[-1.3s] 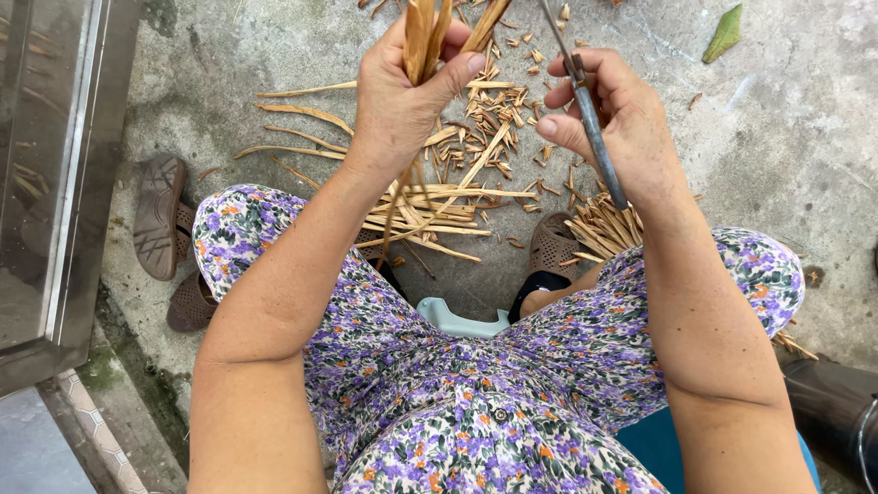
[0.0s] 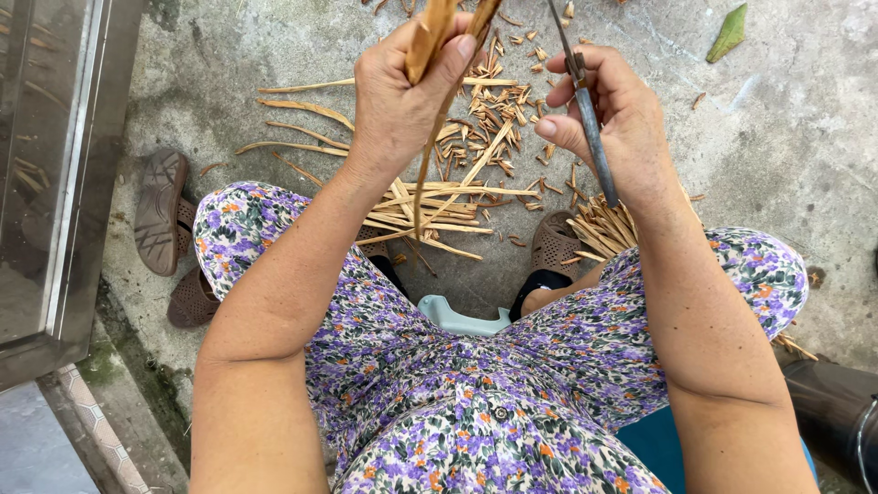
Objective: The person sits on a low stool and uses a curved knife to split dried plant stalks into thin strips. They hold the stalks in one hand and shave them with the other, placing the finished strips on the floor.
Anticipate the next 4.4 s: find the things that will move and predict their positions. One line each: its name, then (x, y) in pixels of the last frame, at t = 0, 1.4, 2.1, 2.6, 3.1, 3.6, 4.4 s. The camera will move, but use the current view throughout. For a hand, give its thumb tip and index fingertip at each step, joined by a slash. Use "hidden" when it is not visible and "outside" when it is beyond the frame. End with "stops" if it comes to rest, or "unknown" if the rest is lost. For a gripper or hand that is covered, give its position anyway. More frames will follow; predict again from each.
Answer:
metal scissors with loop handles: (582, 91) (537, 98) (578, 90) (557, 97) (611, 83) (610, 75) (611, 69)
small bunch of dried plant stalks: (432, 69) (462, 108) (459, 112) (465, 117) (465, 126) (449, 136) (422, 161)
left hand: (469, 46)/(473, 26) (496, 69)/(505, 62) (486, 71)/(501, 62) (497, 84)/(505, 73) (501, 105)/(512, 103) (467, 105)/(481, 110) (429, 100)/(467, 81)
right hand: (532, 130)/(554, 66) (484, 138)/(540, 71) (514, 114)/(542, 70) (504, 126)/(523, 83) (547, 98)/(584, 51) (552, 83)/(580, 50) (549, 75)/(574, 41)

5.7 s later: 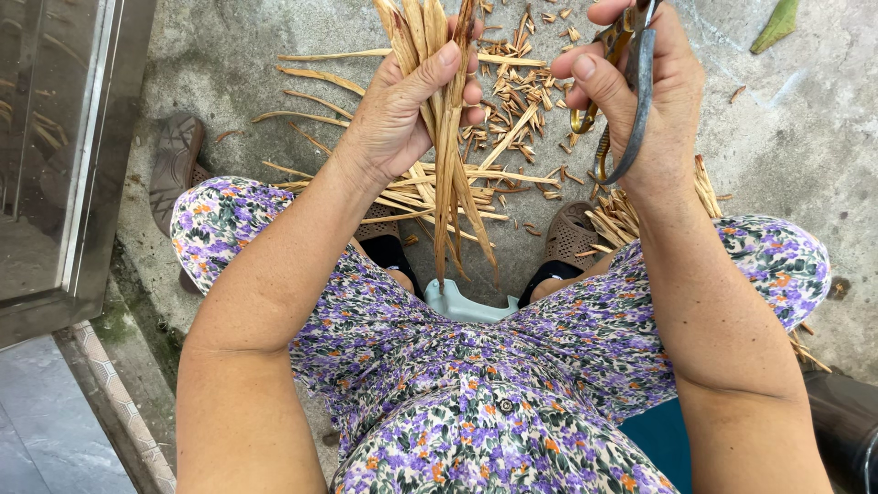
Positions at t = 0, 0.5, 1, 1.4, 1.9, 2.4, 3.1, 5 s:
metal scissors with loop handles: (634, 55) (658, 86) (615, 71) (570, 99) (612, 80) (581, 80) (562, 66) (725, 180)
small bunch of dried plant stalks: (443, 121) (418, 126) (416, 110) (414, 92) (412, 86) (449, 49) (469, 79) hidden
left hand: (449, 52)/(474, 29) (437, 33)/(446, 45) unknown
right hand: (577, 55)/(600, 17) (606, 59)/(611, 47) (565, 97)/(593, 38) (535, 145)/(552, 87) (558, 114)/(580, 80) (522, 116)/(574, 49) (510, 117)/(579, 39) (710, 110)/(694, 148)

